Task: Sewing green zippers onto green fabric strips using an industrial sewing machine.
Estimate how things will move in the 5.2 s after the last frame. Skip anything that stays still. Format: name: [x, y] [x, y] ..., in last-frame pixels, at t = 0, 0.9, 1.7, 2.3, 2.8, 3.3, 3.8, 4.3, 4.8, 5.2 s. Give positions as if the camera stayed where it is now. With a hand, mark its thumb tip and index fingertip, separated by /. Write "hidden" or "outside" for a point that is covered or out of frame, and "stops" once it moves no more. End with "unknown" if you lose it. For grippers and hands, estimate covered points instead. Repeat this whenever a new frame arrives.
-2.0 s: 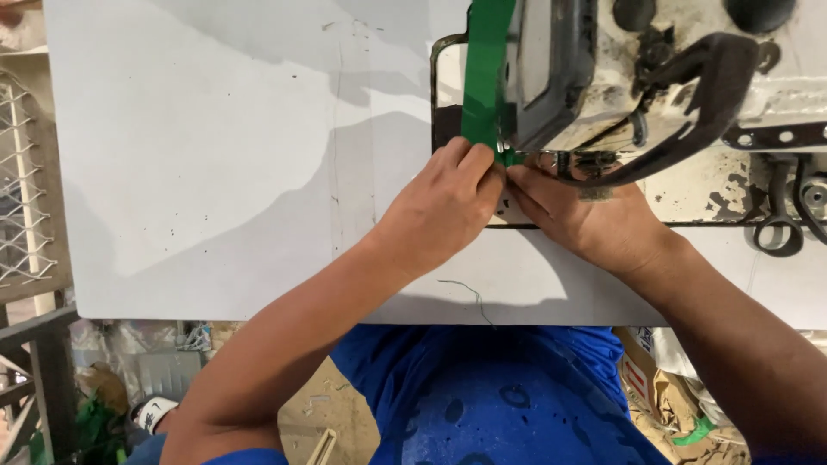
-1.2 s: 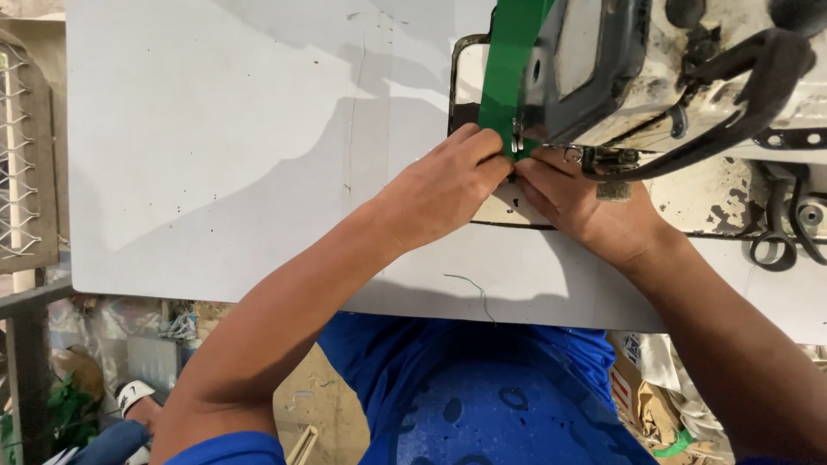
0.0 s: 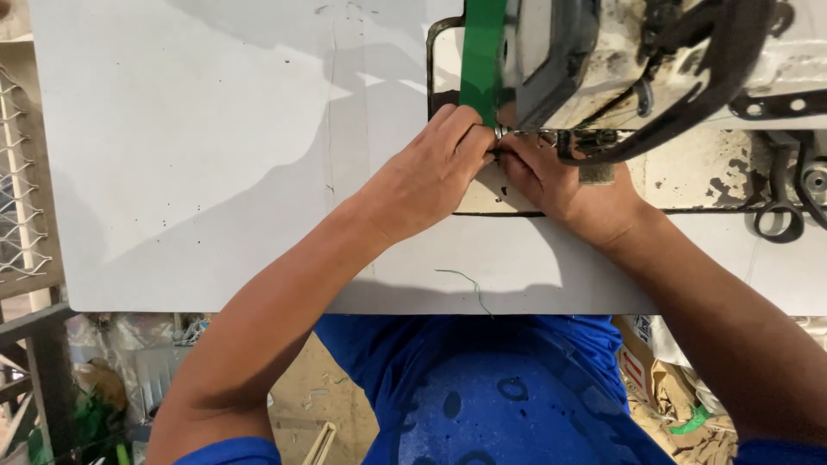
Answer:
green fabric strip with zipper: [483, 52] [480, 67] [475, 77] [485, 79] [485, 80] [483, 86] [484, 60] [490, 42] [484, 49] [486, 57]
left hand: [486, 151]/[482, 153] [468, 144]/[474, 148] [480, 146]/[473, 167] [489, 169]/[478, 176] [486, 165]/[485, 161] [488, 166]/[484, 167] [474, 163]/[474, 175] [471, 167]/[475, 175] [474, 169]/[474, 175] [478, 172]/[476, 173]
right hand: [507, 143]/[509, 127] [498, 147]/[499, 119] [508, 147]/[510, 156] [563, 177]/[539, 158] [584, 173]/[521, 150] [597, 156]/[586, 147] [714, 118]/[703, 85] [629, 159]/[561, 144] [639, 191]/[555, 144] [658, 180]/[557, 151]

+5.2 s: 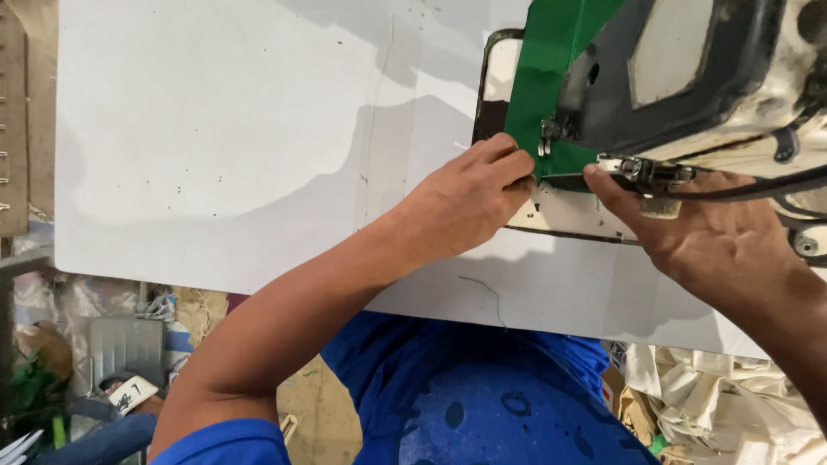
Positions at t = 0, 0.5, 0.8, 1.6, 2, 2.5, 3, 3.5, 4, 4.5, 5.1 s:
green fabric strip with zipper: [549, 71] [553, 66] [559, 62] [576, 19] [558, 36] [576, 23] [564, 46] [555, 59] [485, 51] [431, 95] [430, 121]
left hand: [519, 184]/[516, 184] [527, 187]/[523, 186] [531, 179]/[527, 183] [522, 183]/[511, 194] [521, 184]/[519, 186] [531, 187]/[541, 175] [535, 159]/[544, 150] [538, 168]/[551, 139] [469, 120]/[468, 117] [579, 215]/[551, 178] [541, 174]/[566, 150]
right hand: [684, 215]/[595, 174] [694, 195]/[669, 175] [712, 174]/[705, 210] [627, 153]/[590, 127] [558, 201]/[567, 178] [571, 204]/[558, 171] [559, 207]/[575, 172] [569, 211]/[600, 201] unknown

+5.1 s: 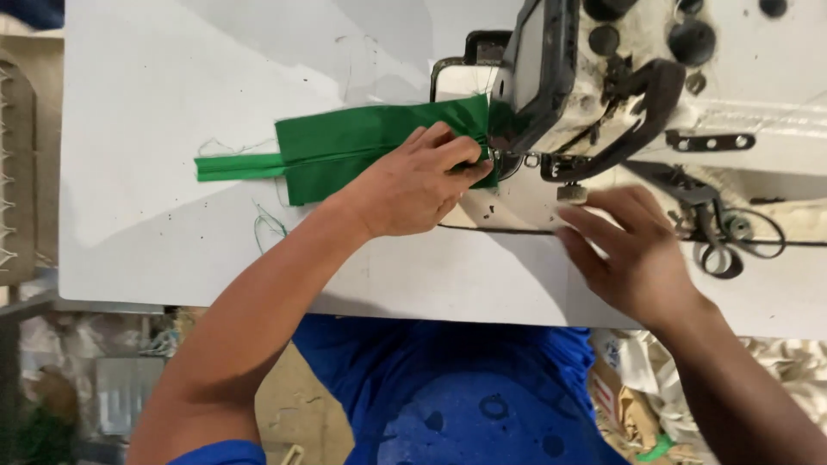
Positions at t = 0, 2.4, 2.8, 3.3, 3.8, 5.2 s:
green fabric strip with zipper: [362, 152] [241, 198] [248, 198] [249, 211] [223, 170] [238, 249]
large black scissors: [691, 194] [685, 167] [660, 229] [413, 303] [458, 294] [495, 249]
left hand: [464, 192]/[484, 169] [336, 178]/[316, 142] [342, 181]/[340, 149] [346, 203]/[343, 176] [339, 236]/[333, 216] [236, 263]/[227, 236]
right hand: [560, 228]/[560, 214] [725, 238]/[726, 200] [693, 269]/[667, 261] [461, 352]/[439, 329] [495, 373]/[481, 338] [513, 334]/[506, 305]

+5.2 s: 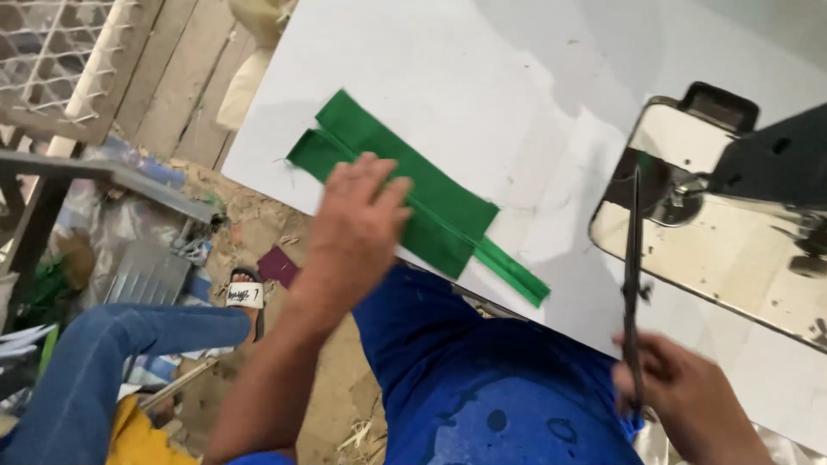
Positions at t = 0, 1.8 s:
green fabric strip with zipper: [411, 196] [477, 160]
large black scissors: [632, 291] [815, 322]
left hand: [405, 208]/[405, 180] [491, 237]/[504, 214]
right hand: [616, 377]/[610, 346] [735, 373]/[776, 349]

